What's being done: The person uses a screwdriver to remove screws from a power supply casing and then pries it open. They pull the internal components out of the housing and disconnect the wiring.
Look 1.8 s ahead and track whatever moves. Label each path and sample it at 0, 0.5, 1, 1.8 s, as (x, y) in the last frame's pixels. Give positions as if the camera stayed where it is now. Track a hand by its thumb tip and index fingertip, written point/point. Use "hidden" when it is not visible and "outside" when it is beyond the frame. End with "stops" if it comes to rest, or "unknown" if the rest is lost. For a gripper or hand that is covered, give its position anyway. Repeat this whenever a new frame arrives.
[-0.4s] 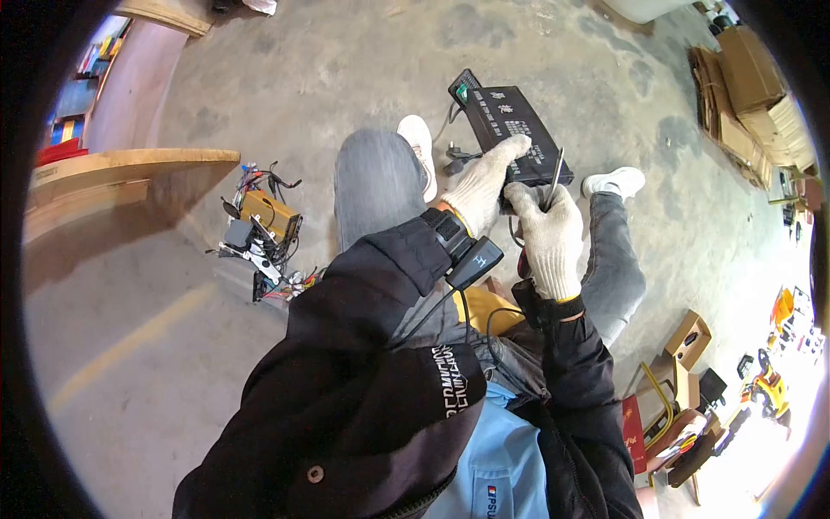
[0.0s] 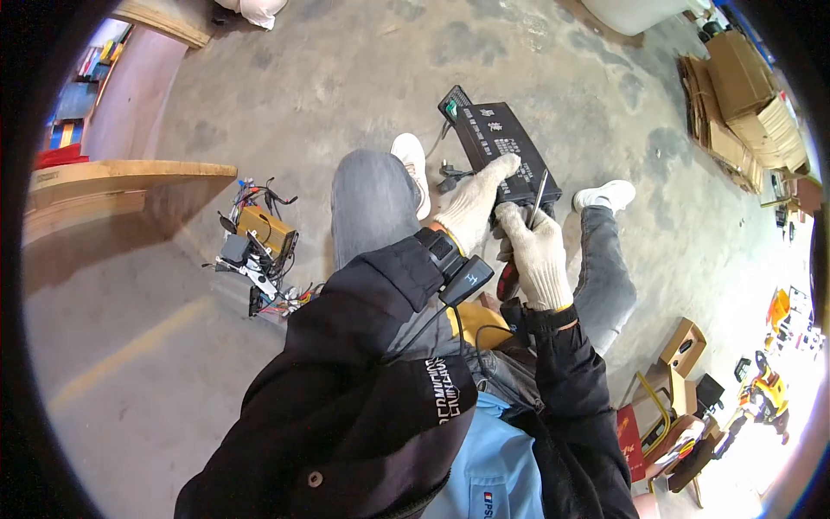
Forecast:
screwdriver with red and black handle: (524, 237) (522, 238) (549, 257) (570, 276)
left hand: (509, 162)/(518, 173) (510, 159)/(519, 166) (507, 146)/(523, 154) (502, 150)/(515, 152)
right hand: (503, 207)/(502, 225) (505, 204)/(500, 223) (537, 237)/(534, 227) (575, 261)/(571, 261)

